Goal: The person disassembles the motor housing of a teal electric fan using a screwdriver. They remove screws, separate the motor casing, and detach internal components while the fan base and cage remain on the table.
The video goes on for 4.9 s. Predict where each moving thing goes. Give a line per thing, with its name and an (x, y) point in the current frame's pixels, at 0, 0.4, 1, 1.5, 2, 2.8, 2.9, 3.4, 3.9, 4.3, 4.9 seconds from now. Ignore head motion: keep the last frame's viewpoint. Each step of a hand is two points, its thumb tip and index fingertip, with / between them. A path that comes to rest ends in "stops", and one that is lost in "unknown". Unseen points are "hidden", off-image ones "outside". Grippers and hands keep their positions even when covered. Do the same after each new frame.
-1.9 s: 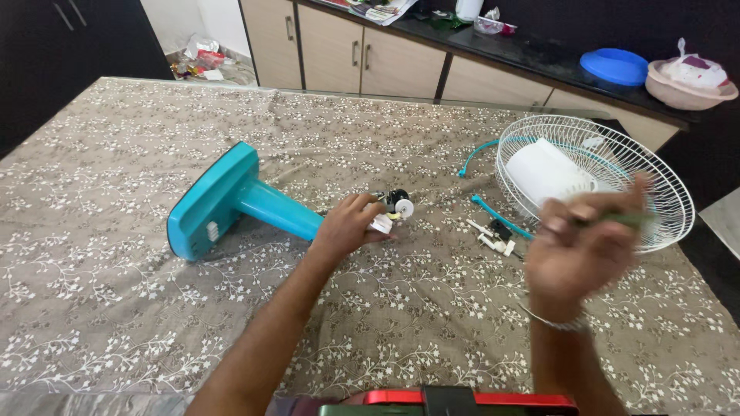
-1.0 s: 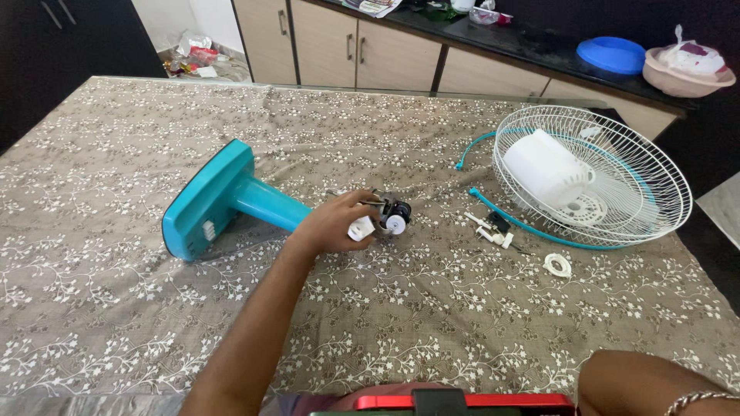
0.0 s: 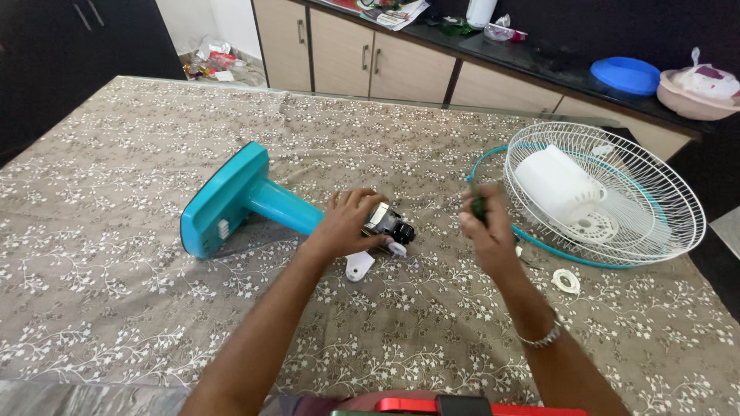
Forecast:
green-handled screwdriver: (478, 203) (419, 242) (405, 258) (405, 253) (405, 248) (403, 245) (405, 244) (411, 244) stops
left hand: (388, 242)/(384, 199) (382, 244)/(397, 217) (387, 226)/(396, 219) (378, 242)/(401, 213) (385, 238)/(401, 213) (386, 240)/(400, 215) (386, 239)/(400, 214) (386, 238)/(391, 222) stops
right hand: (464, 219)/(465, 202) (420, 243)/(411, 240) (408, 253)/(393, 257) (407, 253)/(393, 255) (409, 244)/(402, 255) (405, 250)/(411, 251) (410, 251)/(408, 253) (407, 247)/(409, 249) (411, 244)/(411, 242) (416, 242)/(416, 250) (422, 242)/(419, 252)

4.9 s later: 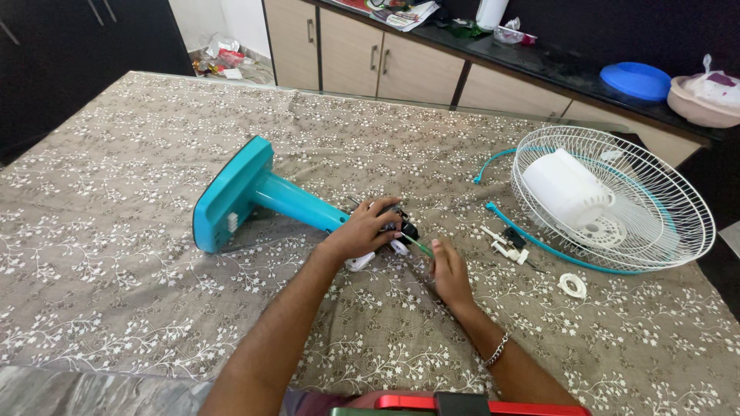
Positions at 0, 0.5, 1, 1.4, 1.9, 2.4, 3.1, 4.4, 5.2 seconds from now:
right hand: (431, 246)/(427, 255) (417, 254)/(428, 259) stops

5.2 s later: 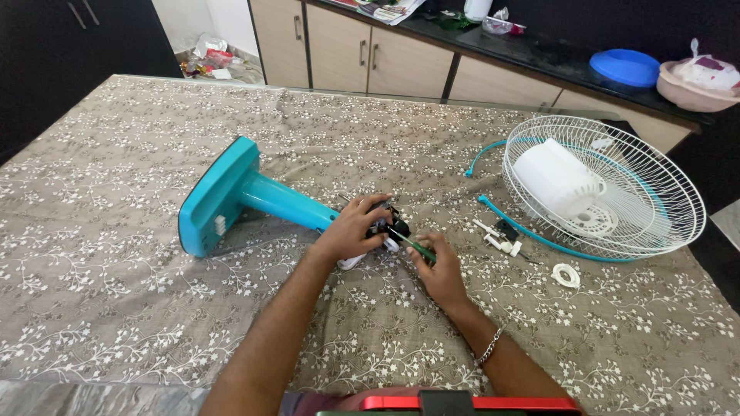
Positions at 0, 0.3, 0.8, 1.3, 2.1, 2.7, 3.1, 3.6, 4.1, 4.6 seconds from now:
green-handled screwdriver: (413, 245) (412, 247) (413, 247) (414, 246) (413, 245) (411, 246) (412, 246) (415, 241) (441, 233) (433, 232)
right hand: (411, 248)/(418, 243) (408, 250)/(413, 247) (411, 251)/(413, 244) (412, 247)/(412, 245) (410, 250)/(415, 243) (411, 251)/(414, 246) (408, 251)/(412, 246) (415, 247)/(414, 236) (444, 227)/(439, 235) (440, 223)/(434, 229)

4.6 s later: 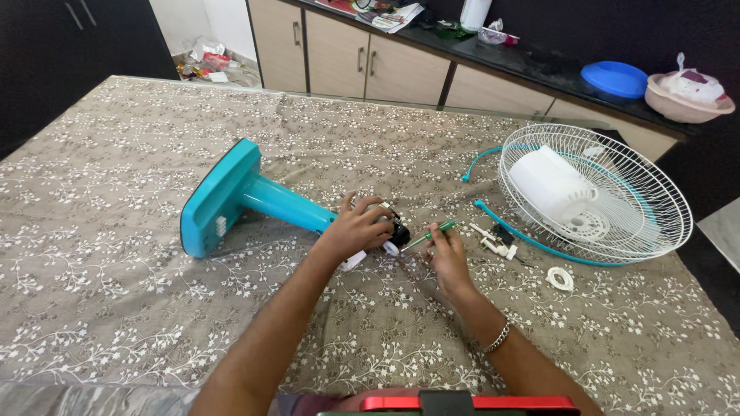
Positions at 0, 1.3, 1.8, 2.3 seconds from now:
green-handled screwdriver: (429, 236) (439, 240) (482, 248) (490, 229)
left hand: (387, 239)/(387, 230) (412, 249)/(413, 238) (405, 258)/(403, 214) (386, 265)/(398, 226)
right hand: (436, 227)/(430, 233) (427, 242)/(423, 239) (472, 257)/(473, 255) (487, 222)/(473, 225)

